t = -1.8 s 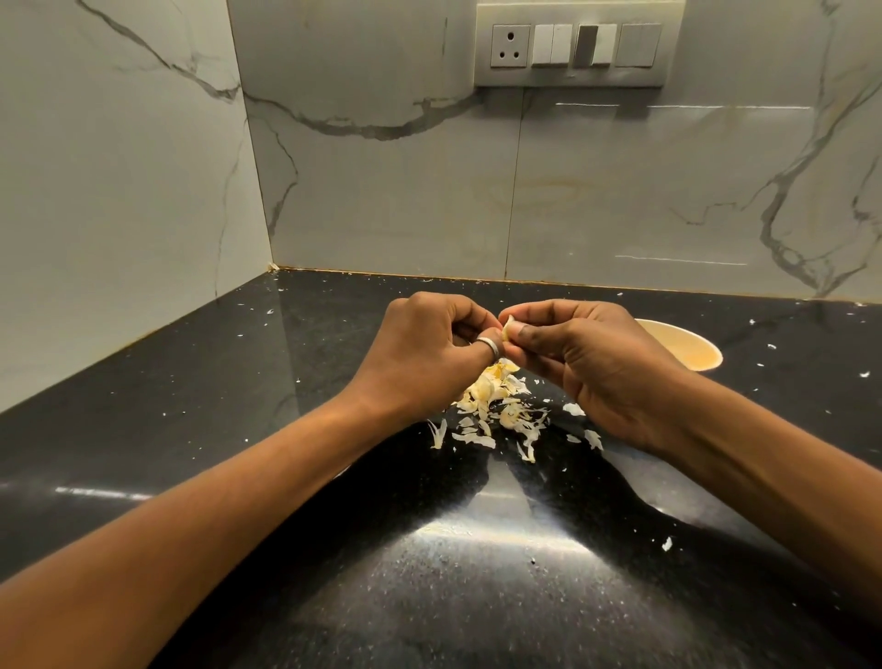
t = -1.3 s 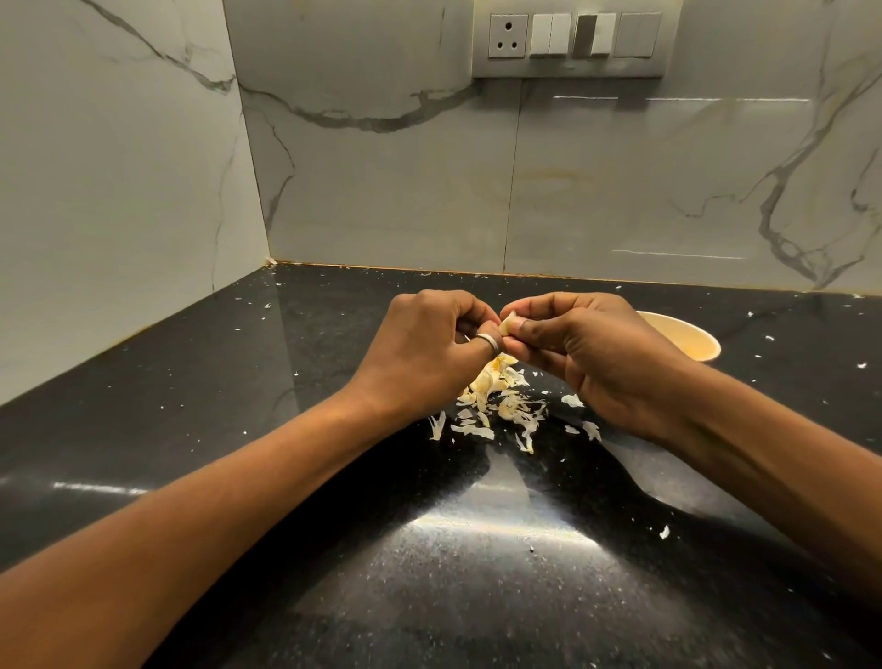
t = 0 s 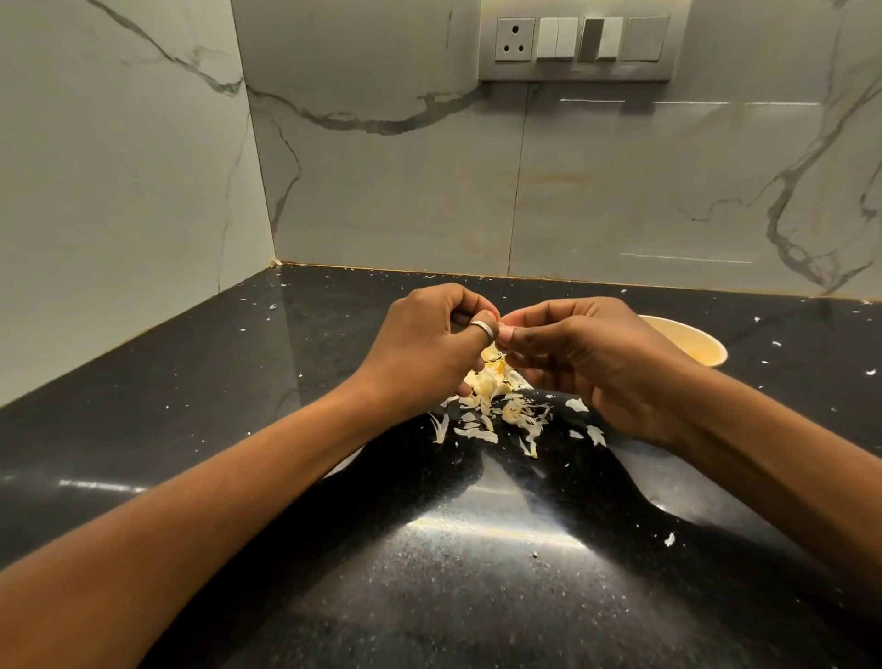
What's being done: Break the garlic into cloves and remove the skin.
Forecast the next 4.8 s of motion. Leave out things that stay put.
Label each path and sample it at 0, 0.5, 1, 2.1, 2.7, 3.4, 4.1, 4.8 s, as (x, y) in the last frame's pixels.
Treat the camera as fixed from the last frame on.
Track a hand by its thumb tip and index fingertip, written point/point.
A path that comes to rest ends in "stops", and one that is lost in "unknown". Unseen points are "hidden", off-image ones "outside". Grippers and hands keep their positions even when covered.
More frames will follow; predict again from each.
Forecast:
small garlic clove: (499, 328) (503, 324) (518, 302) (507, 306) (504, 307) (499, 312) (508, 305) (500, 315)
left hand: (489, 315)/(493, 316) (485, 320)/(490, 325) (493, 326)/(494, 336) (498, 312)/(500, 309) (506, 318)/(508, 314) (504, 318)/(495, 324) (485, 306)/(480, 331) (489, 314)/(486, 329)
right hand: (502, 338)/(498, 337) (508, 332)/(499, 330) (519, 306)/(508, 307) (509, 325)/(500, 301) (516, 312)/(505, 309) (506, 332)/(493, 317) (510, 317)/(496, 307) (516, 308)/(506, 312)

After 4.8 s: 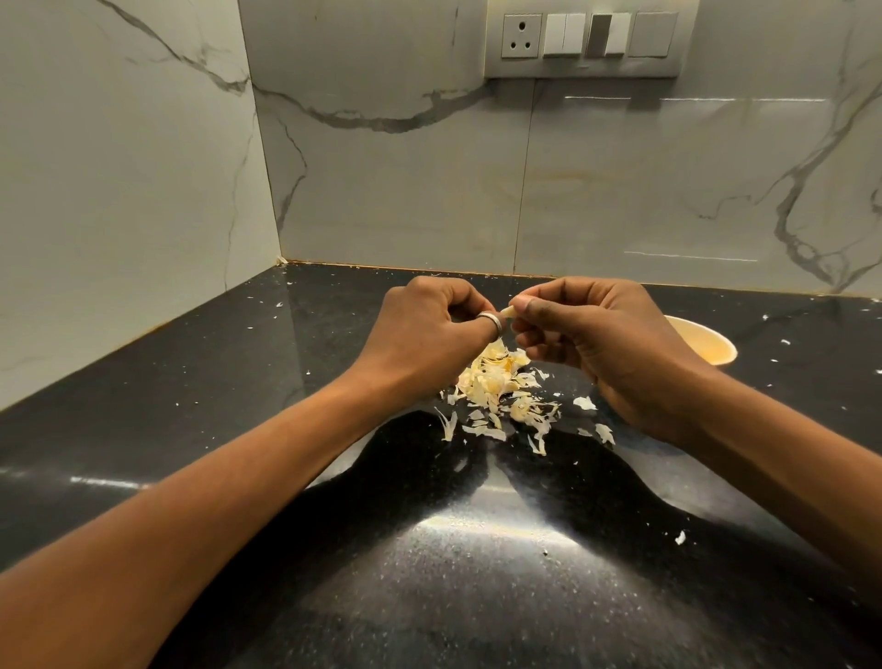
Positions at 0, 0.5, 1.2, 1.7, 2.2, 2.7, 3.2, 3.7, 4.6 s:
small garlic clove: (509, 312) (514, 309) (510, 319) (505, 324) (504, 321) (513, 301) (522, 297) (530, 307) (519, 326)
left hand: (497, 312)/(494, 327) (507, 311)/(507, 311) (503, 315)/(503, 321) (505, 316)/(496, 324) (513, 316)/(498, 328) (491, 314)/(493, 328) (500, 320)/(499, 333) (497, 322)/(495, 335) (522, 322)/(528, 309)
right hand: (524, 305)/(515, 310) (528, 314)/(520, 307) (529, 327)/(515, 317) (511, 333)/(506, 326) (516, 334)/(508, 327) (517, 315)/(512, 308) (520, 304)/(511, 307) (534, 303)/(511, 313) (519, 320)/(502, 337)

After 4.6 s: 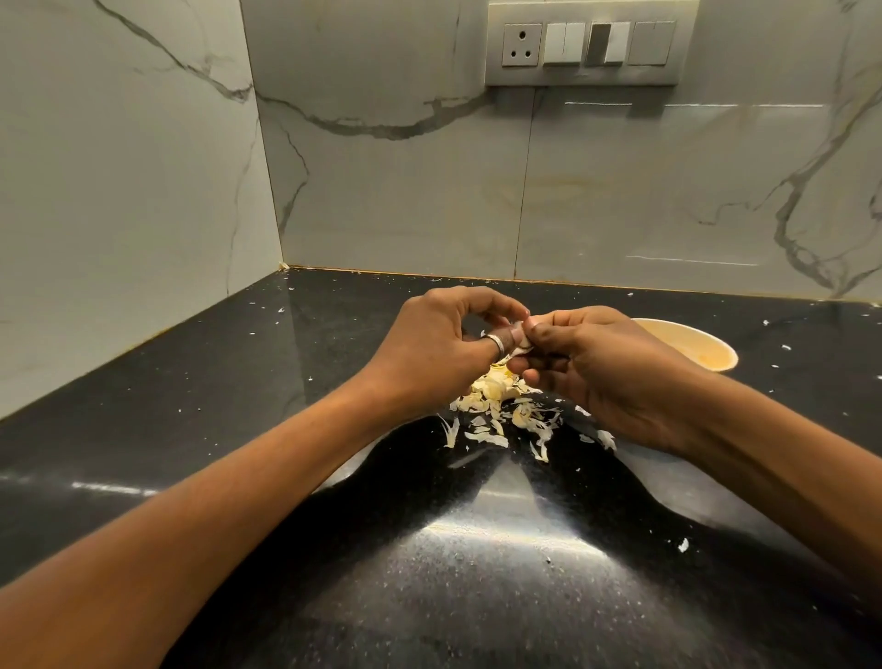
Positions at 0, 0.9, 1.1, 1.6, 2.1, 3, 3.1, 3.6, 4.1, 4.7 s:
small garlic clove: (521, 332) (512, 336) (517, 339) (519, 338) (526, 338) (509, 327) (511, 325) (524, 314) (513, 316) (514, 324)
left hand: (523, 328)/(529, 315) (502, 334)/(509, 326) (506, 345)/(511, 333) (509, 345)/(514, 331) (519, 345)/(534, 322) (513, 333)/(504, 321) (513, 331)/(507, 318) (503, 332)/(508, 327) (504, 317)/(507, 310) (503, 314)/(500, 321)
right hand: (520, 327)/(504, 344) (532, 342)/(515, 336) (536, 340)/(518, 340) (535, 333)/(520, 340) (530, 325)/(522, 330) (519, 334)/(512, 323) (524, 330)/(518, 324) (524, 324)/(520, 310) (527, 325)/(513, 312) (522, 331)/(511, 318)

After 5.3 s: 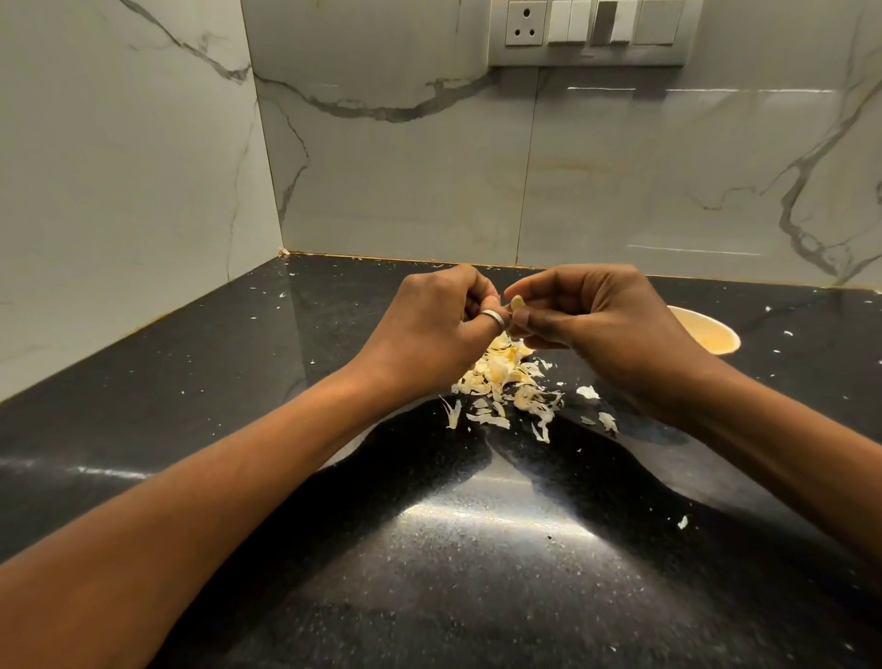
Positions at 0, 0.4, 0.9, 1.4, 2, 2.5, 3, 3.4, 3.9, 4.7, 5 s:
small garlic clove: (517, 305) (530, 293) (527, 309) (538, 297) (635, 274) hidden hidden hidden hidden hidden hidden
slender garlic clove: hidden hidden hidden hidden hidden hidden hidden hidden (509, 378) (527, 338) (533, 324)
left hand: (501, 298)/(497, 307) (504, 301)/(500, 309) (490, 287)/(487, 294) (494, 287)/(481, 307) (492, 326)/(478, 328) (456, 314)/(481, 322) (449, 306)/(486, 318) (465, 296)/(496, 302) (461, 297)/(486, 311) (496, 318)/(518, 315) (527, 325)/(513, 324)
right hand: (523, 318)/(510, 298) (530, 307)/(518, 296) (530, 314)/(517, 306) (542, 302)/(530, 297) (649, 267)/(619, 268) (663, 291)/(628, 286) (551, 323)/(534, 313) (520, 339)/(495, 323) (511, 380)/(506, 372) (530, 349)/(520, 335) (542, 327)/(527, 314)

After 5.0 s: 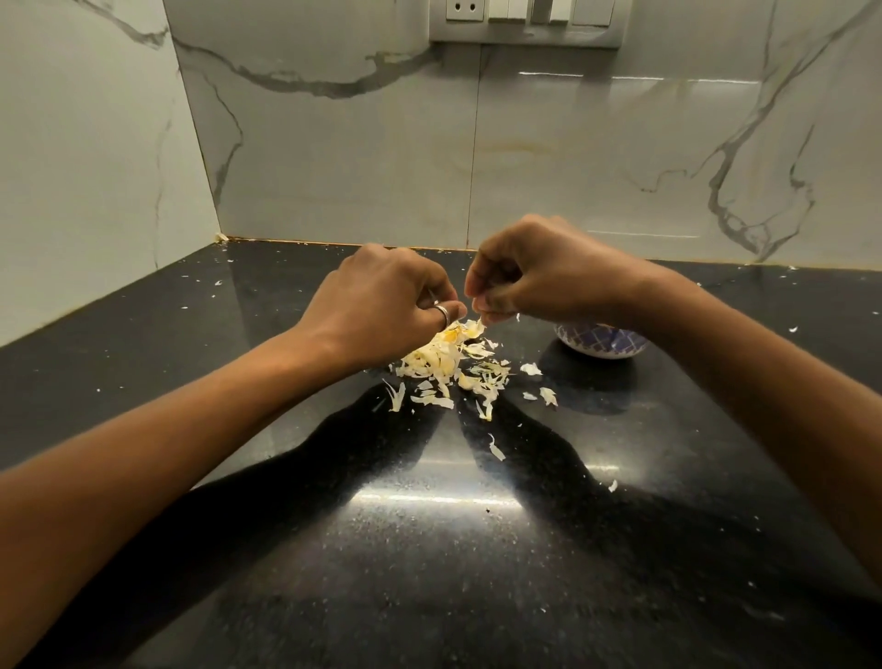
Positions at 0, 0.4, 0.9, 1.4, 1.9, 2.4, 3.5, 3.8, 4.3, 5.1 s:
slender garlic clove: (477, 303) (475, 292) (472, 277) (470, 262) (458, 270) (452, 269) hidden hidden hidden hidden
left hand: (469, 304)/(457, 304) (487, 338)/(488, 295) (459, 308)/(475, 290) (457, 280)/(461, 284) (450, 276)/(453, 274) (449, 267)/(453, 270) (444, 266)/(454, 275) (446, 265)/(455, 277) (440, 280)/(453, 292) (444, 307)/(461, 320)
right hand: (485, 306)/(471, 294) (475, 320)/(464, 311) (454, 299)/(444, 300) (466, 274)/(462, 271) (465, 277)/(455, 276) (462, 280)/(446, 269) (454, 267)/(444, 272) (452, 270)/(447, 271) (449, 283)/(444, 274) (466, 300)/(450, 254)

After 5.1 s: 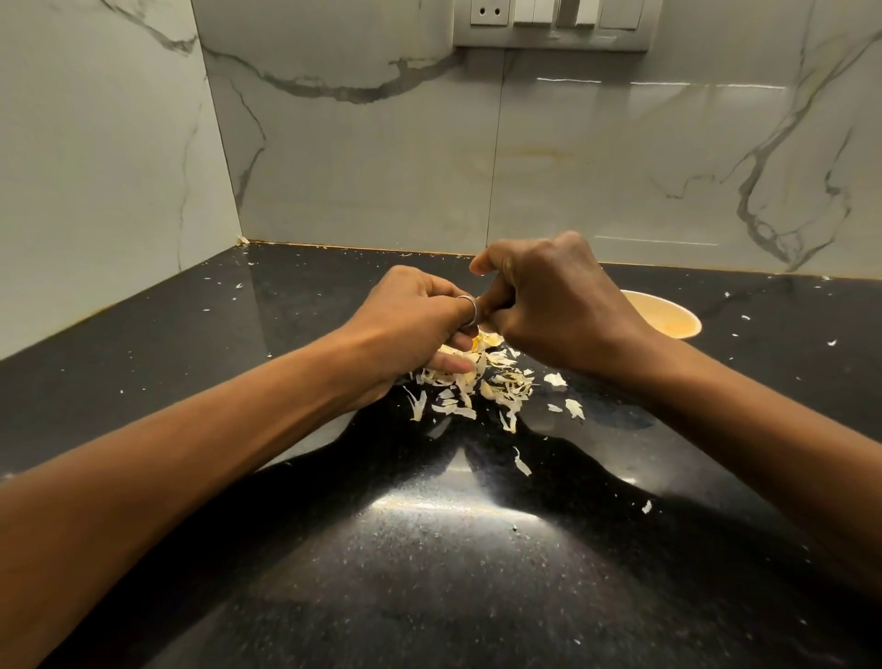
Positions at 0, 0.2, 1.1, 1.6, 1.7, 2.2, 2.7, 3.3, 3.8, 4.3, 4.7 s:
slender garlic clove: hidden hidden (477, 300) (476, 301) (476, 302) (475, 303) (477, 288) (489, 282) (477, 276) (473, 282) (470, 299)
left hand: (467, 313)/(484, 327) (465, 304)/(476, 319) (468, 295)/(474, 304) (459, 302)/(470, 316) (458, 305)/(471, 317) (463, 291)/(472, 311) (457, 279)/(464, 303) (471, 276)/(472, 276) (481, 280)/(477, 283) (460, 280)/(472, 286) (460, 293)/(468, 302)
right hand: (489, 306)/(473, 259) (475, 304)/(469, 258) (483, 298)/(472, 253) (483, 306)/(468, 259) (481, 308)/(467, 261) (476, 310)/(475, 273) (491, 298)/(486, 269) (500, 291)/(490, 259) (485, 290)/(472, 274) (478, 290)/(478, 280) (477, 300)/(468, 291)

